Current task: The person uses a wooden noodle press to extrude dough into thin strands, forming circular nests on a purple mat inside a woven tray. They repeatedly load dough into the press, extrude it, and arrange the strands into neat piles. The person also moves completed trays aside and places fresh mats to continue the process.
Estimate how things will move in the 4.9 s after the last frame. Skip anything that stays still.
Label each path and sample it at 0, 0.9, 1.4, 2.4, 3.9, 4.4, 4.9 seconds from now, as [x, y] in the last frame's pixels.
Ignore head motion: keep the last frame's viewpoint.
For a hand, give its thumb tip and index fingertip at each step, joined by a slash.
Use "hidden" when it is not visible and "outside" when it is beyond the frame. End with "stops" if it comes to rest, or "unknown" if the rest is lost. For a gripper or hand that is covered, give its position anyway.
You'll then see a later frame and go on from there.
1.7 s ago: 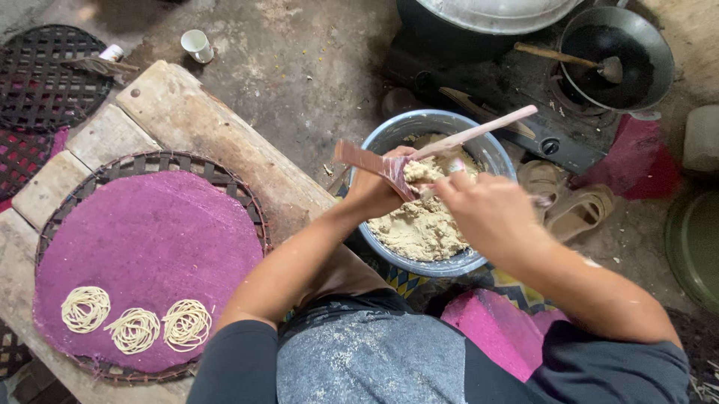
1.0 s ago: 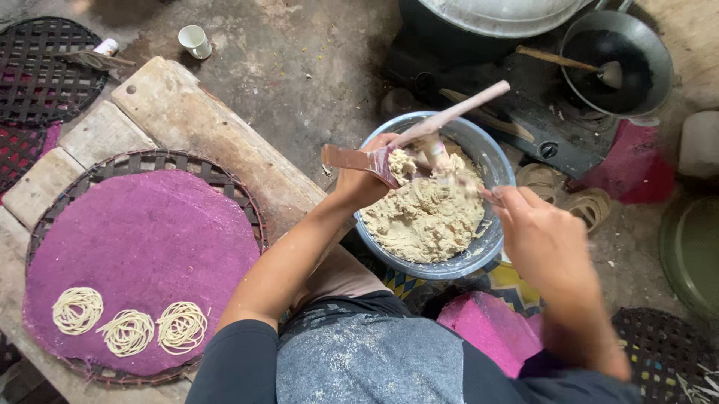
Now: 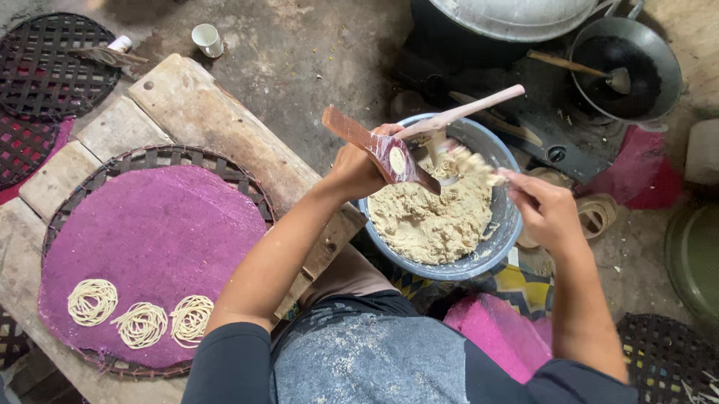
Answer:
wooden noodle press: [393, 154] [393, 164] [403, 157] [437, 127] [216, 196] [275, 141] [191, 167]
wooden dough spatula: [494, 175] [484, 182] [494, 181] [459, 186] hidden hidden [389, 209]
woven tray with purple mat: [157, 261] [157, 261] [157, 261] [157, 261] [157, 261] [163, 213] [173, 221]
left hand: [402, 175]/[401, 128] [408, 188]/[412, 162] [415, 181]/[426, 144] [430, 150]/[431, 87] [194, 248]/[192, 208] outside [144, 327]/[98, 327]
right hand: [512, 193]/[505, 173] [469, 190]/[458, 171] [507, 193]/[508, 185] [455, 199]/[455, 179] [287, 234]/[257, 224] [303, 221]/[284, 189] [246, 232]/[218, 200]

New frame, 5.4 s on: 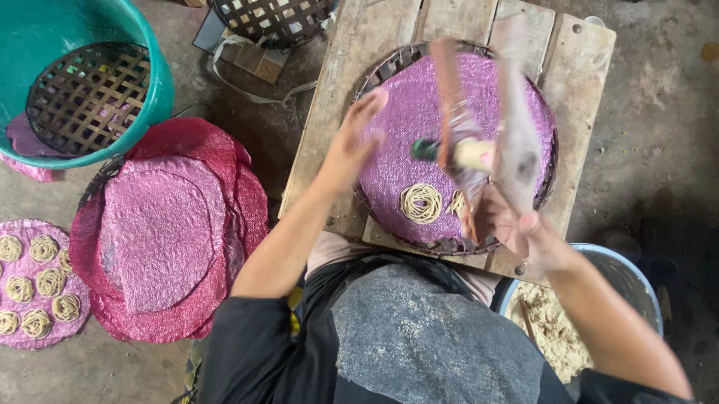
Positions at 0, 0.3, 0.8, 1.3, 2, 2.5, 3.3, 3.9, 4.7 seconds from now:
wooden noodle press: [483, 155] [443, 171] [407, 132] [409, 127] [428, 118] [435, 123] [415, 68] [428, 60] [451, 132]
left hand: [385, 130]/[391, 92] [350, 112]/[393, 68] [307, 73]/[318, 71] [307, 61]/[322, 65] [371, 84]/[400, 136] [317, 63]/[378, 50] outside outside/[401, 39] [341, 46]/[402, 33]
right hand: [524, 220]/[462, 202] [508, 195]/[457, 224] [457, 150]/[471, 194] [456, 144]/[474, 191] [472, 141]/[461, 150] [491, 134]/[460, 170] [460, 86]/[471, 132] [469, 75]/[456, 96] [499, 140]/[471, 169]

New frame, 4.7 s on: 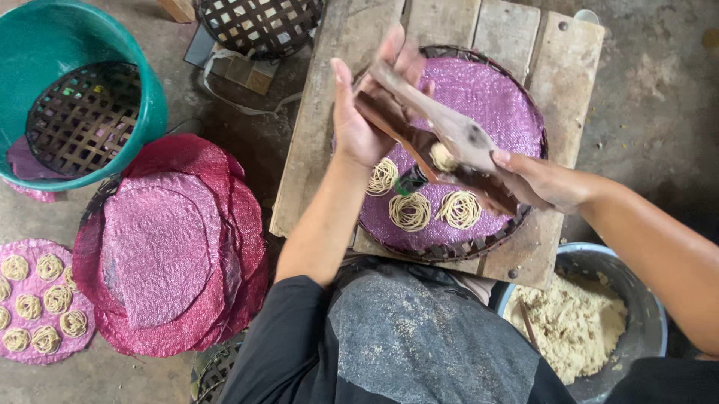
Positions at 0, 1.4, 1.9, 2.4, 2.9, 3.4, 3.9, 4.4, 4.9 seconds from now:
wooden noodle press: [449, 144] [466, 123] [491, 107] [496, 131] [493, 118] [504, 112] [518, 105] [562, 158] [611, 213]
left hand: [332, 65]/[394, 48] [398, 72]/[440, 99] [429, 132]/[425, 104] [414, 42]/[445, 69] [418, 33]/[446, 61] [429, 41]/[469, 50] [470, 105]/[467, 87] [424, 150]/[434, 142] [429, 142]/[429, 142]
right hand: [500, 148]/[472, 177] [503, 146]/[500, 163] [518, 135]/[502, 133] [529, 150]/[527, 171] [523, 139]/[527, 152] [539, 135]/[546, 157] [540, 135]/[537, 135] [584, 213]/[543, 192] [613, 267]/[573, 229]

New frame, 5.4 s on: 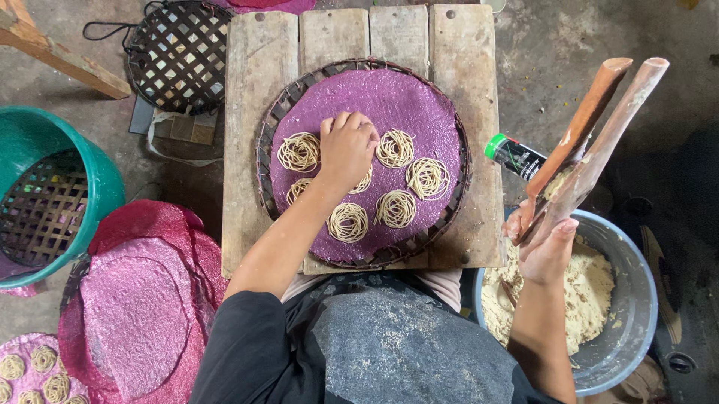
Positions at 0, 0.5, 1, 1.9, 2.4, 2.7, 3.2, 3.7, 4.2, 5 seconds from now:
wooden noodle press: [562, 177] [566, 185] [569, 169] [523, 177] [457, 314] [504, 347] [580, 320] [550, 265] [562, 261] [587, 265]
wooden dough spatula: [508, 294] [508, 294] [508, 294] [508, 294] [508, 294] [508, 294] [547, 333] [564, 350] outside [667, 328]
woven tray with purple mat: [363, 164] [363, 164] [376, 158] [387, 142] stops
left hand: [375, 143]/[375, 142] [361, 135]/[373, 119] [306, 225]/[274, 201] [426, 162]/[449, 66] [427, 312]/[452, 306] [486, 331]/[516, 313] [533, 320]/[536, 326] [518, 274]/[522, 280] [535, 272]/[542, 270] [576, 282]/[612, 223]
right hand: [580, 228]/[533, 199] [584, 238]/[537, 206] [553, 209]/[527, 189] [500, 230]/[499, 218] [492, 349]/[501, 303] outside/[569, 394] [715, 357]/outside [536, 350]/[543, 349] [651, 349]/[669, 328] [627, 330]/[631, 313]

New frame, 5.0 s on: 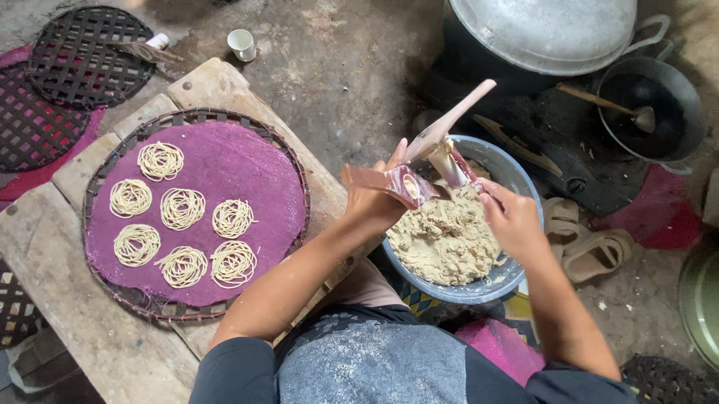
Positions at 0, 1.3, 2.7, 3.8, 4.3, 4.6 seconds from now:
wooden noodle press: [413, 177] [420, 163] [461, 190] [431, 180] [452, 180] [435, 173]
wooden dough spatula: [474, 183] [416, 215] [554, 209] [521, 211] [493, 219] [488, 233]
left hand: [419, 196]/[401, 135] [428, 189]/[420, 180] [467, 220]/[467, 203] [451, 193]/[450, 150] [457, 196]/[458, 142] [438, 179]/[440, 132]
right hand: [483, 197]/[479, 182] [414, 212]/[406, 203] [540, 215]/[537, 208] [529, 229]/[529, 217] [487, 236]/[488, 212] [481, 238]/[473, 226]

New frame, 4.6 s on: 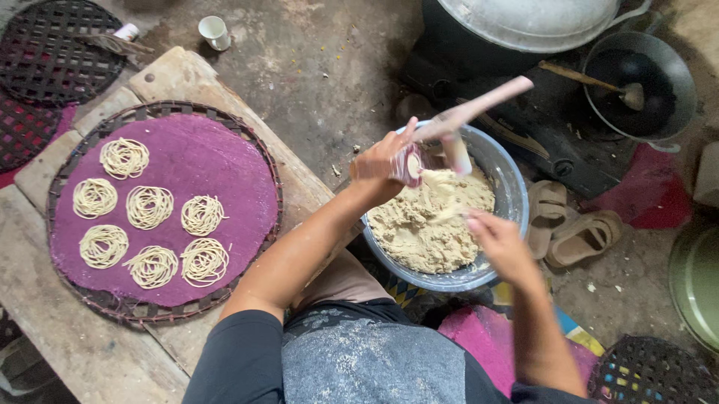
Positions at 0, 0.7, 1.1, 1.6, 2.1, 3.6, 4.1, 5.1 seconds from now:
wooden noodle press: [412, 155] [423, 185] [415, 165] [397, 124] [325, 205] [246, 96] [188, 135] [65, 266]
wooden dough spatula: [466, 215] [503, 214] [476, 199] [454, 222] hidden hidden [345, 239] [345, 239]
woven tray with purple mat: [164, 212] [164, 212] [164, 212] [164, 212] [164, 212] [175, 178] [145, 203] [105, 214]
left hand: [416, 162]/[415, 111] [419, 199]/[434, 154] [432, 190]/[430, 128] [409, 151]/[407, 135] [338, 240]/[336, 212] [123, 274]/[97, 281] outside outside
right hand: [461, 221]/[453, 209] [478, 212]/[478, 205] [486, 219]/[484, 205] [446, 226]/[455, 206] [388, 169]/[382, 87] [276, 184]/[250, 136] [244, 192]/[220, 170] [127, 232]/[210, 232]

